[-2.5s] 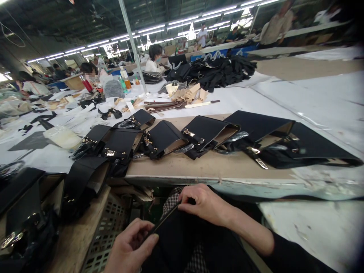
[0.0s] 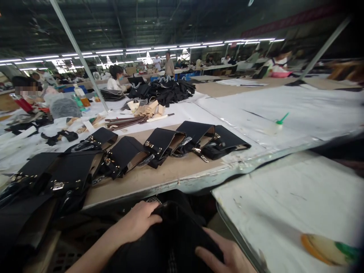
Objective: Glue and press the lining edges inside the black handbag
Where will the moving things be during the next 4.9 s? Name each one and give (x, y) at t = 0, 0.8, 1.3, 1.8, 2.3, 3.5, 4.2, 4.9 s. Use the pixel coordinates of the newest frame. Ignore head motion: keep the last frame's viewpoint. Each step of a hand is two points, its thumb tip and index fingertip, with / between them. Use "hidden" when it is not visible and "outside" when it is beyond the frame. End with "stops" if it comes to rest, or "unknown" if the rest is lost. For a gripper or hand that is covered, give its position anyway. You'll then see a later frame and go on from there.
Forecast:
black handbag with lining: (168, 244) (193, 256) (193, 255) (189, 261) (190, 267) (196, 256) (191, 257) (193, 267)
left hand: (163, 219)/(163, 221) (179, 233)/(179, 225) (177, 236)/(178, 231) (181, 247)/(181, 246) (184, 248)/(182, 248) (176, 223)/(168, 226) (173, 222)/(167, 224) (176, 234)/(179, 235)

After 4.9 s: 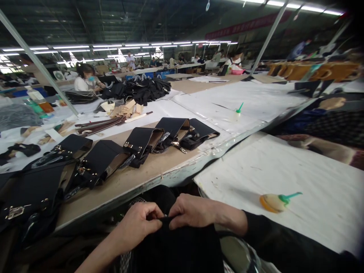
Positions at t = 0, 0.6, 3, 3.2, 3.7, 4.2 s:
black handbag with lining: (176, 249) (172, 243) (186, 250) (188, 256) (172, 253) (183, 255)
left hand: (159, 225)/(162, 225) (140, 242)/(150, 235) (159, 225)/(146, 237) (163, 228)/(155, 235) (123, 254)/outside (126, 260)/outside
right hand: (172, 229)/(183, 228) (181, 220)/(179, 223) (200, 217)/(198, 219) (170, 245)/(165, 233) (167, 227)/(179, 226) (155, 240)/(149, 240)

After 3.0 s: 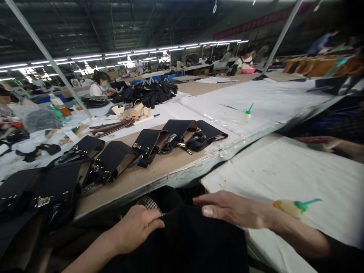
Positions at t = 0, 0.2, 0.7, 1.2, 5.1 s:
black handbag with lining: (191, 244) (192, 250) (177, 247) (187, 248) (134, 258)
left hand: (165, 220)/(153, 230) (169, 223)/(161, 229) (133, 242)/(128, 263) (136, 247)/(132, 269) unknown
right hand: (204, 213)/(203, 216) (175, 238)/(171, 228) (173, 223)/(184, 223) (161, 232)/(156, 232) (134, 228)/(139, 223)

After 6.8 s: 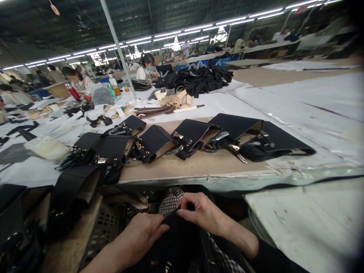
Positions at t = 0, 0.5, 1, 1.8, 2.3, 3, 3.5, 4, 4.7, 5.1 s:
black handbag with lining: (177, 246) (179, 246) (184, 246) (172, 249) (183, 247) (189, 252) outside (235, 271) outside outside
left hand: (166, 225)/(161, 236) (172, 226)/(158, 234) (177, 216)/(167, 228) (145, 237)/(137, 256) (167, 225)/(161, 234) (195, 219)/(192, 214) (188, 252)/(181, 243) (209, 238)/(212, 234) (215, 255)/(213, 253) (213, 243)/(209, 239)
right hand: (181, 211)/(184, 214) (182, 213)/(187, 216) (183, 214)/(187, 216) (181, 206)/(189, 212) (186, 214)/(191, 206) outside/(219, 228) outside/(261, 243) outside/(268, 248) outside/(259, 270) outside

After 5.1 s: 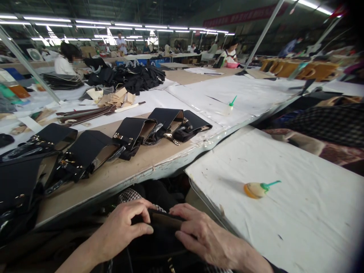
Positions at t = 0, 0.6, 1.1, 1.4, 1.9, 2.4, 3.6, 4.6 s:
black handbag with lining: (162, 247) (167, 236) (167, 236) (164, 236) (166, 243) (170, 237) (159, 240) (164, 242)
left hand: (150, 228)/(145, 227) (151, 210)/(143, 217) (151, 207)/(143, 216) (149, 209)/(142, 217) (152, 215)/(146, 221) (158, 217)/(150, 225) (135, 237)/(141, 231) (140, 222)/(131, 237)
right hand: (180, 234)/(182, 245) (184, 217)/(184, 215) (183, 213)/(186, 200) (182, 213)/(183, 204) (161, 224)/(170, 225) (170, 222)/(180, 224) (165, 217)/(151, 216) (150, 220)/(152, 227)

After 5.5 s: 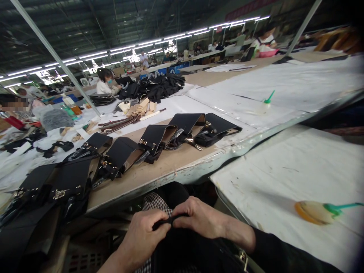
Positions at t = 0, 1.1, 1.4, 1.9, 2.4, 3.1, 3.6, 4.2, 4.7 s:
black handbag with lining: (191, 252) (185, 251) (186, 260) (191, 265) outside outside (168, 260) (164, 258) (190, 256)
left hand: (168, 224)/(171, 226) (152, 235)/(149, 243) (155, 237)/(152, 247) outside/(148, 247) unknown
right hand: (176, 224)/(174, 229) (177, 221)/(170, 228) (171, 231)/(155, 214) (160, 218)/(154, 218) outside (138, 265)/(138, 269) outside (157, 214)/(153, 215) (213, 233)/(215, 249)

